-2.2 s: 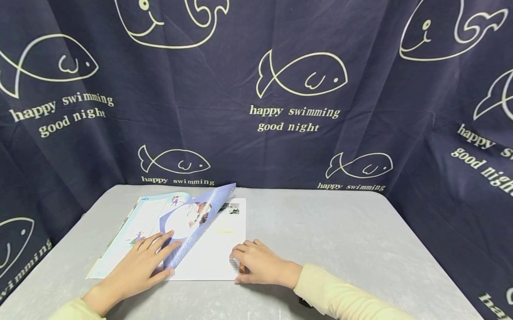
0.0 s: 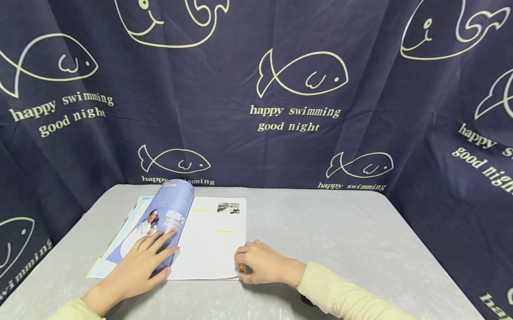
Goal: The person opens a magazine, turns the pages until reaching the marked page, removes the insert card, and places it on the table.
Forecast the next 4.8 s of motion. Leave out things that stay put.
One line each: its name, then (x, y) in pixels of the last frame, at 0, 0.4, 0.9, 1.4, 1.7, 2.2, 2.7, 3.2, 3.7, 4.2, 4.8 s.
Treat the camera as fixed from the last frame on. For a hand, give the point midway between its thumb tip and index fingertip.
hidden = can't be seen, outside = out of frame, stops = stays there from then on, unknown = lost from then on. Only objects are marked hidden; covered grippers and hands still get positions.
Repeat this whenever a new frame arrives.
left hand: (178, 260) (177, 260) (180, 263) (183, 266) (183, 267) (184, 268) (184, 268) (185, 268) (186, 267) (185, 265) (183, 260)
right hand: (244, 276) (244, 277) (244, 276) (245, 276) (245, 276) (242, 275) (241, 269) (240, 264) (237, 257) (237, 253) (239, 240)

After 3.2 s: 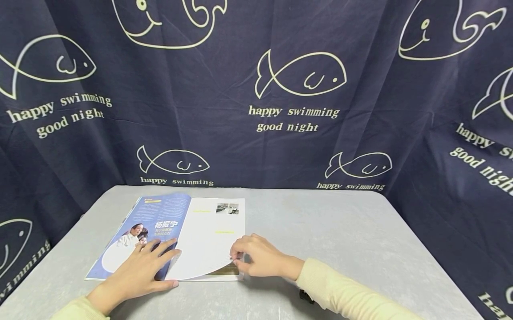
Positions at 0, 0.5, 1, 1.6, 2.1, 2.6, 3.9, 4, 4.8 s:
left hand: (184, 269) (184, 268) (184, 266) (182, 261) (177, 255) (172, 248) (180, 255) stops
right hand: (239, 264) (236, 257) (236, 254) (237, 241) (238, 243) (239, 244) (239, 237) (239, 236) (239, 224)

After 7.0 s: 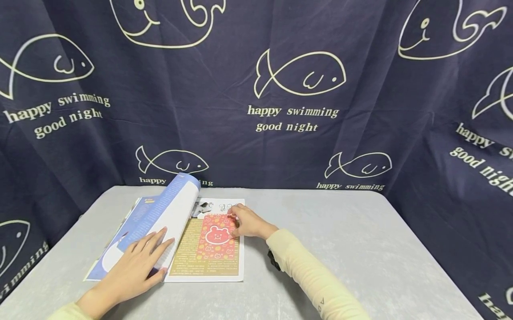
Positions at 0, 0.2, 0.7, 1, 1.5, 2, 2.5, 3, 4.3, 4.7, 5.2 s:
red card with bear face: (217, 236) (217, 236) (217, 236) (216, 235) (217, 235) (217, 234) (217, 234) (220, 231) (251, 231) (263, 231) (272, 231)
right hand: (233, 227) (233, 226) (233, 226) (233, 227) (234, 225) (234, 224) (233, 222) (235, 219) (266, 218) (278, 218) (287, 219)

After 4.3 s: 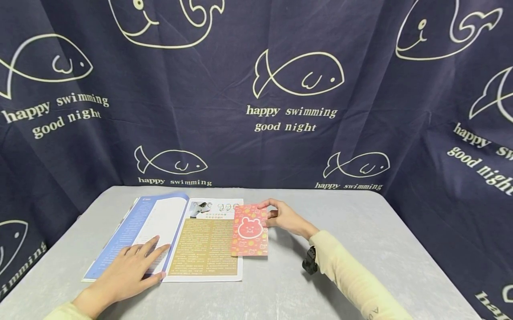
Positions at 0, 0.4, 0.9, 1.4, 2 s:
red card with bear face: (250, 230) (262, 230) (271, 230) stops
right hand: (265, 218) (277, 218) (286, 219) (287, 218) (289, 215)

